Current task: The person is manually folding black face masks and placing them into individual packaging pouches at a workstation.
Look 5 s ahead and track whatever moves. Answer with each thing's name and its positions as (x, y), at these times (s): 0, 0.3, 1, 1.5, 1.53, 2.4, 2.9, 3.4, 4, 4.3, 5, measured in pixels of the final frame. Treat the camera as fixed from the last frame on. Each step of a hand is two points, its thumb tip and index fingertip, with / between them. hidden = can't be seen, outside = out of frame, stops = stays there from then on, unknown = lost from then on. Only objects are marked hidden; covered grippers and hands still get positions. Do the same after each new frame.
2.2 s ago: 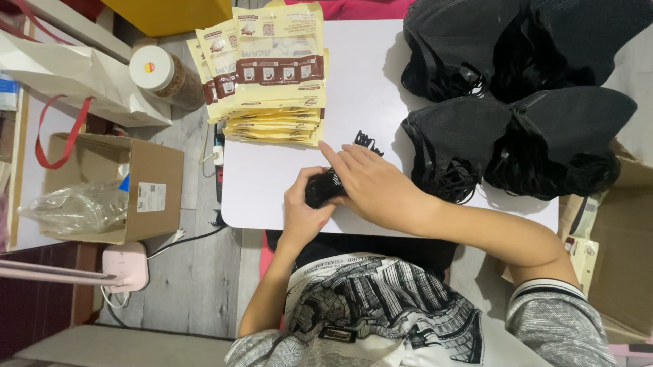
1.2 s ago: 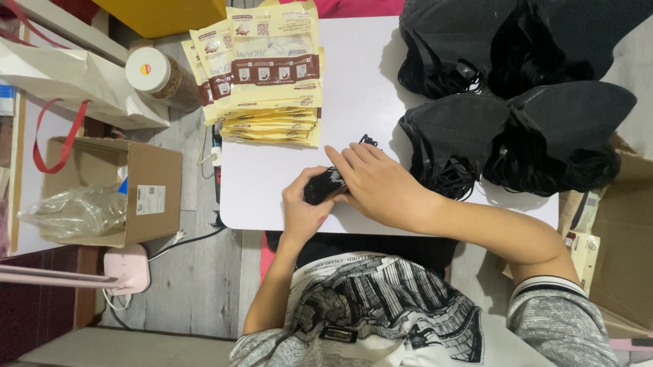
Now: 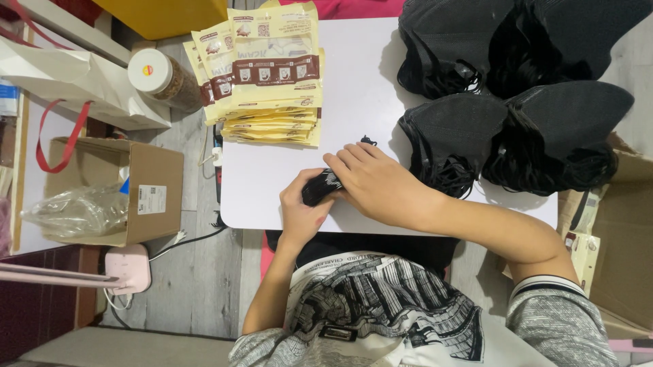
stack of black face masks: (324, 183) (324, 184) (325, 184) (326, 184) (326, 184) (326, 184) (326, 184) (326, 184) (327, 184) (323, 191) (339, 178)
left hand: (340, 190)/(325, 177) (339, 191)/(326, 176) (338, 190)/(326, 174) (340, 190)/(329, 175) (339, 190)/(329, 175) (341, 191)/(330, 175) (343, 192)/(331, 174) (347, 194)/(329, 183) (343, 193)/(331, 182) (339, 197)/(329, 188) (324, 179)/(308, 170)
right hand: (335, 193)/(330, 160) (335, 193)/(337, 168) (336, 192)/(340, 167) (343, 189)/(343, 168) (342, 189)/(343, 168) (345, 189)/(344, 171) (338, 191)/(330, 157) (330, 202)/(318, 142) (336, 196)/(325, 144) (335, 202)/(325, 178) (350, 180)/(351, 152)

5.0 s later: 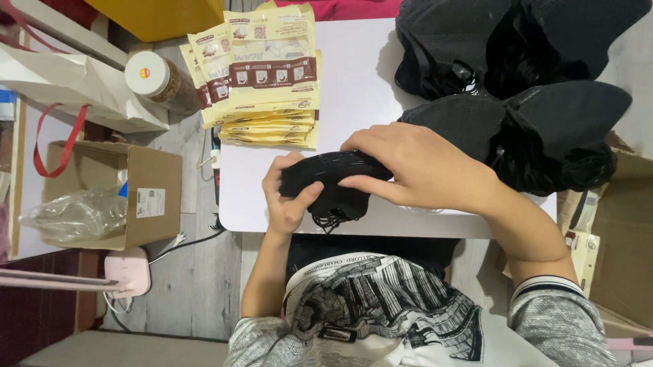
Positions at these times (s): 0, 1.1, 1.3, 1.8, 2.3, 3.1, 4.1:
stack of black face masks: (335, 178) (363, 145) (363, 137) (368, 139) (364, 140) (357, 126) (345, 106)
left hand: (319, 179)/(304, 171) (336, 185)/(366, 165) (344, 180)/(366, 151) (360, 149)/(351, 156) (359, 153)/(354, 153) (343, 164)/(359, 137) (349, 117)/(351, 112)
right hand: (345, 180)/(346, 152) (390, 152)/(395, 122) (392, 144)/(400, 113) (399, 147)/(404, 119) (392, 145)/(395, 121) (383, 132)/(384, 105) (417, 109)/(424, 70)

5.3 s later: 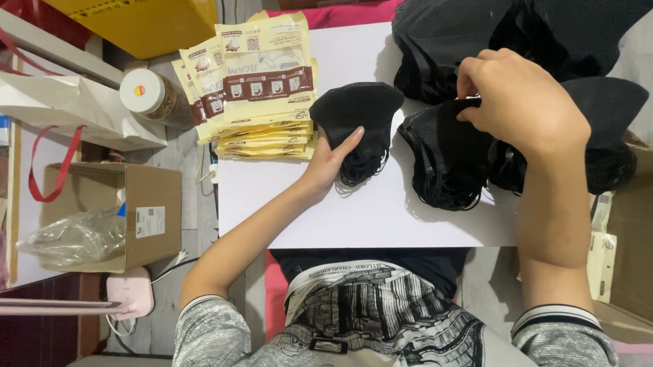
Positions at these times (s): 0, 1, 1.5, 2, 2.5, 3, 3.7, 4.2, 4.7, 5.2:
black face mask: (451, 136) (452, 136) (461, 135) (471, 128) (468, 124) (458, 136) (454, 138) (441, 138) (439, 129) (440, 130)
right hand: (469, 120)/(469, 97) (472, 109)/(464, 107) (485, 111)/(474, 109) (487, 89)/(482, 88) (486, 88)/(480, 83) (465, 104)/(493, 104) (452, 106)/(475, 113) (453, 103)/(456, 99) (460, 85)/(451, 83) (448, 86)/(498, 117)

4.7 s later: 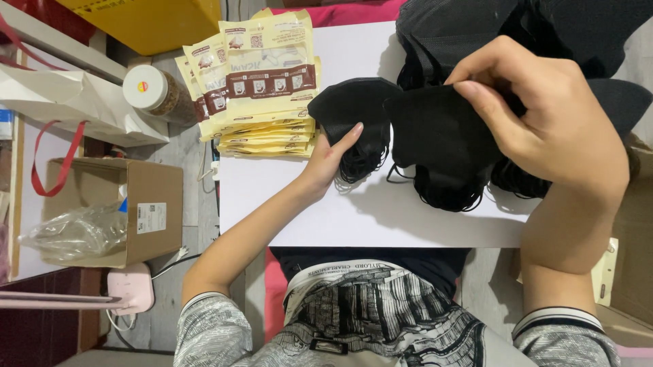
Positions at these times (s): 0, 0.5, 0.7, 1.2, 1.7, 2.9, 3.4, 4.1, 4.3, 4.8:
black face mask: (442, 128) (442, 130) (433, 132) (413, 152) (386, 148) (386, 160) (378, 169) (356, 131) stops
left hand: (358, 128)/(352, 110) (359, 129)/(360, 116) (359, 129)/(359, 115) (359, 129)/(357, 116) (348, 144)/(346, 122) (359, 128)/(361, 118) (361, 129)/(363, 118) (348, 126)/(359, 119) (312, 136)/(328, 129) (330, 133)/(352, 127)
right hand: (463, 85)/(454, 83) (451, 86)/(501, 118) (461, 103)/(475, 120) (448, 126)/(442, 125) (412, 131)/(399, 120) (405, 145)/(388, 133) (395, 154)/(397, 147) (378, 118)/(403, 114) (381, 115)/(406, 108) (377, 111)/(400, 96)

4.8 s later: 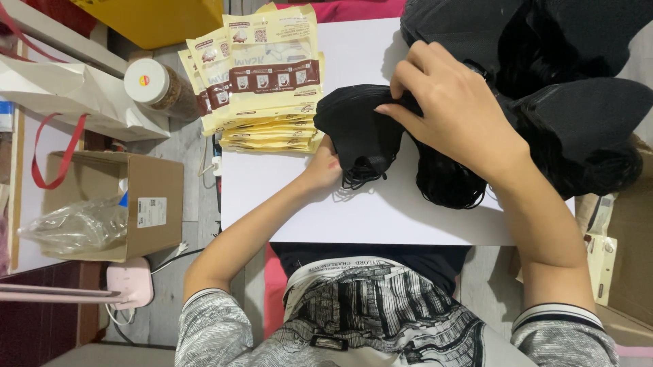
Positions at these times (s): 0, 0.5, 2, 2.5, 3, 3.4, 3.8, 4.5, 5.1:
left hand: (334, 130)/(356, 124) (339, 126)/(369, 122) (368, 146)/(378, 131) (368, 144)/(376, 130) (370, 140)/(376, 123) (364, 135)/(379, 128) (359, 131)/(376, 122) (374, 150)/(383, 134) (373, 139)/(372, 117)
right hand: (383, 108)/(407, 93) (384, 112)/(389, 73) (386, 113)/(393, 81) (387, 111)/(393, 81) (396, 122)/(395, 80) (399, 122)/(397, 83) (398, 119)/(398, 81) (404, 123)/(408, 86) (463, 113)/(467, 81)

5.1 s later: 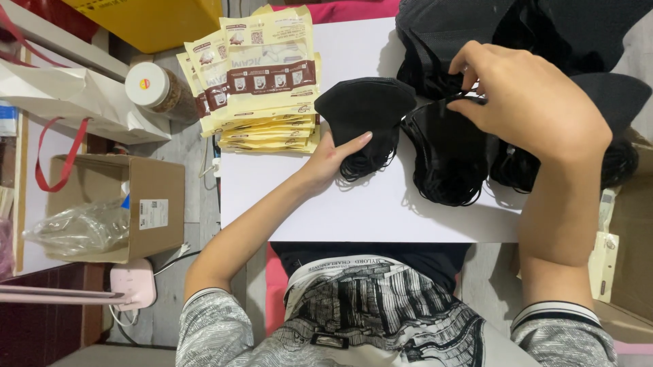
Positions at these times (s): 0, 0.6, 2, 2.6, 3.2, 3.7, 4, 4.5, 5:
right hand: (456, 109)/(459, 77) (464, 117)/(466, 92) (464, 117)/(463, 98) (467, 116)/(471, 106) (467, 111)/(461, 104) (470, 110)/(465, 109) (473, 108)/(469, 105) (462, 110)/(466, 108) (456, 88)/(465, 90)

